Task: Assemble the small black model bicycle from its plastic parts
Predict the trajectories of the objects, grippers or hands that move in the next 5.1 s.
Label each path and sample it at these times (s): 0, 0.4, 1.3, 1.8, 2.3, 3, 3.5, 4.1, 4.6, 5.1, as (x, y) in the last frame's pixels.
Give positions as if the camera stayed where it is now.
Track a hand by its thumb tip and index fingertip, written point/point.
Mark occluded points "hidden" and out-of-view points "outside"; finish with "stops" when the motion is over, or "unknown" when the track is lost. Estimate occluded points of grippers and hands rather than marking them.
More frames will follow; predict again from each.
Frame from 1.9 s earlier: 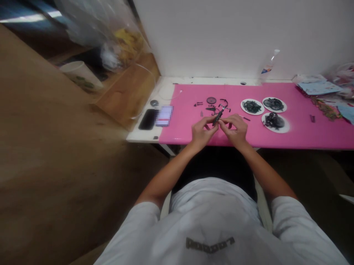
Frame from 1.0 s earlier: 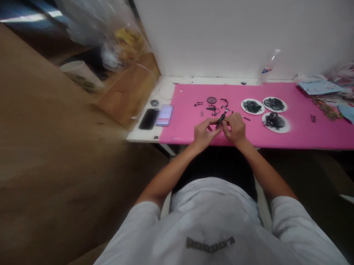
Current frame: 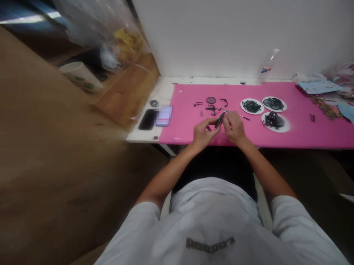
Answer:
left hand: (220, 125)/(219, 120) (220, 125)/(219, 120) (220, 125)/(218, 120) (219, 124)/(218, 119) (218, 123)/(218, 115) (219, 122)/(219, 114) (220, 123)/(219, 113) (218, 123)/(217, 108) (217, 123)/(217, 109) (218, 123)/(218, 112)
right hand: (224, 119)/(223, 124) (223, 120)/(222, 124) (222, 120)/(222, 124) (220, 122)/(220, 123) (220, 122)/(220, 121) (220, 121)/(218, 118) (221, 120)/(220, 118) (223, 117)/(222, 116) stops

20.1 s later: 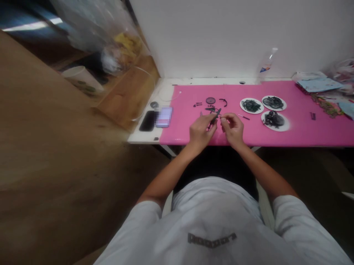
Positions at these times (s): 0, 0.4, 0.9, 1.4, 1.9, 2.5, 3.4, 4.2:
left hand: (215, 121)/(217, 115) (215, 121)/(218, 115) (215, 121)/(217, 115) (214, 120)/(220, 114) (215, 123)/(216, 111) (217, 125)/(217, 110) (217, 125)/(214, 110) (215, 124)/(213, 109)

